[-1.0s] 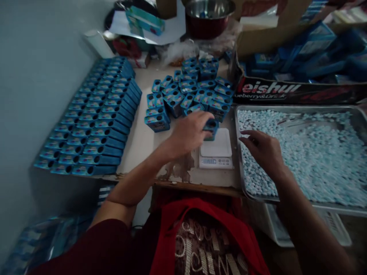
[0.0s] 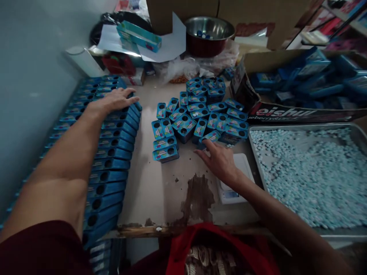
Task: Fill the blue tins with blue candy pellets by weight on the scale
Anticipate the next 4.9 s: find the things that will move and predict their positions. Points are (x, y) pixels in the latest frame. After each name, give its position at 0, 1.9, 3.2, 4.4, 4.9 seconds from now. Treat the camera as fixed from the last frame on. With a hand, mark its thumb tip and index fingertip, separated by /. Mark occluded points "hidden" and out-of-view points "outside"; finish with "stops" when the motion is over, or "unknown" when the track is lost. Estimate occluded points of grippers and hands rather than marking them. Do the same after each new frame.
blue candy tin: (209, 140) (231, 161) (231, 158) (129, 62) (125, 93)
left hand: (142, 95)/(133, 92) (163, 111)/(151, 106) (238, 175)/(237, 162) (144, 65)/(125, 45) (141, 89)/(126, 89)
right hand: (197, 147)/(202, 146) (306, 166)/(301, 170) (275, 168)/(274, 165) (280, 174)/(275, 168) (207, 156)/(202, 154)

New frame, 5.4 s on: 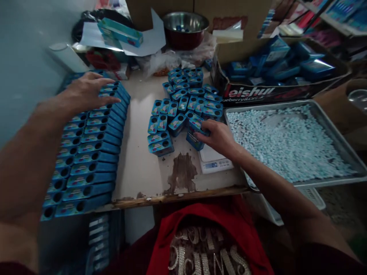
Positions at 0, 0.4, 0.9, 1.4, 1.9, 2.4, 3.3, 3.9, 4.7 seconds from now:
blue candy tin: (197, 134) (217, 141) (217, 141) (217, 141) (216, 140) (251, 133) (244, 135) (219, 142) (219, 142)
handful of blue candy pellets: hidden hidden hidden (266, 141) (269, 140) (252, 147) (247, 146) (251, 146) (237, 133)
left hand: (123, 101)/(117, 84) (162, 137)/(162, 121) (184, 151)/(189, 142) (201, 152)/(200, 134) (209, 151)/(203, 131) (251, 140)/(260, 142) (236, 137)/(237, 129) (209, 148)/(201, 132) unknown
right hand: (197, 133)/(203, 135) (230, 141)/(231, 126) (245, 154)/(247, 153) (256, 140)/(259, 142) (268, 128)/(268, 140) (267, 133)/(253, 135) (253, 138)/(252, 137) (243, 137)/(245, 137) (230, 127)/(237, 128)

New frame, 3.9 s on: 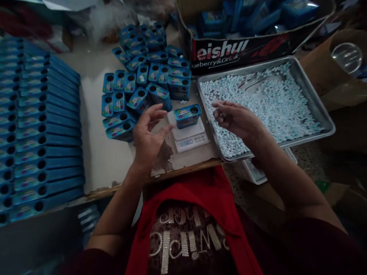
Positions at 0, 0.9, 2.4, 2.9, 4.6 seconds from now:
blue candy tin: (188, 115) (188, 115) (188, 115) (111, 61) hidden
blue candy tin: (159, 95) (159, 95) (159, 95) (159, 95) (186, 114)
handful of blue candy pellets: (221, 115) (200, 101) hidden hidden hidden
right hand: (213, 106)/(214, 106) (191, 94)/(199, 94) (192, 100)/(198, 103) (176, 94)/(174, 93) (199, 115)/(193, 119)

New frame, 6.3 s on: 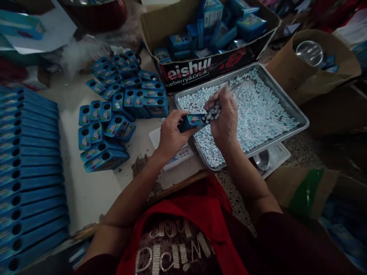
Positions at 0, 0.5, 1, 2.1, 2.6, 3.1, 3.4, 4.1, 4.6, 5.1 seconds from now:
blue candy tin: (193, 121) (193, 122) (161, 134) (162, 137) stops
handful of blue candy pellets: (214, 112) (228, 105) (215, 125) (189, 117) (170, 115) (167, 125) hidden hidden hidden hidden
left hand: (197, 129)/(191, 117) (200, 127)/(186, 118) (168, 138)/(153, 131) (134, 150)/(124, 135) (126, 155)/(114, 139) (137, 153)/(124, 139) (138, 154)/(125, 138) (140, 154)/(132, 141) (161, 143)/(147, 123) (164, 148)/(153, 125)
right hand: (226, 77)/(211, 96) (226, 85)/(228, 93) (206, 118)/(212, 121) (179, 122)/(185, 115) (158, 122)/(169, 115) (158, 135)/(164, 130) (168, 130)/(167, 129) (191, 119)/(187, 116) (214, 146)/(206, 135) (209, 132)/(213, 126)

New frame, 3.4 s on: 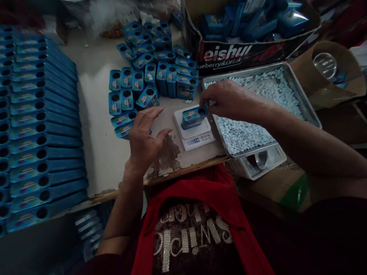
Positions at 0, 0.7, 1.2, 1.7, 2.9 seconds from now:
left hand: (173, 127)/(165, 108) (172, 128)/(168, 114) (197, 120)/(185, 99) (191, 128)/(188, 102) (182, 124)/(174, 111)
right hand: (202, 110)/(200, 109) (225, 103)/(222, 100) (231, 136)/(225, 125) (236, 120)/(239, 116) (211, 100)/(206, 102)

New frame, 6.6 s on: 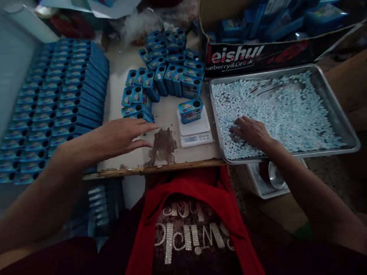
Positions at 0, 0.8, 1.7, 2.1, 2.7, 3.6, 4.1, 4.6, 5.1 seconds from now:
blue candy tin: (190, 111) (191, 108) (245, 113) (217, 105) (194, 114) (196, 113) (190, 112) stops
handful of blue candy pellets: hidden (246, 110) (266, 103) hidden hidden hidden hidden hidden hidden
handful of blue candy pellets: hidden hidden hidden hidden hidden hidden (208, 102) (228, 81) (231, 104)
left hand: (153, 145)/(159, 128) (195, 120)/(190, 103) (239, 118)/(248, 107) (218, 114)/(217, 100) (187, 114)/(181, 101) (202, 111)/(205, 109) (169, 109)/(166, 99) (167, 111)/(165, 103) (168, 111)/(166, 106)
right hand: (233, 128)/(235, 126) (246, 99)/(247, 111) (318, 64)/(275, 83) (288, 89)/(275, 103) (228, 129)/(227, 124) unknown

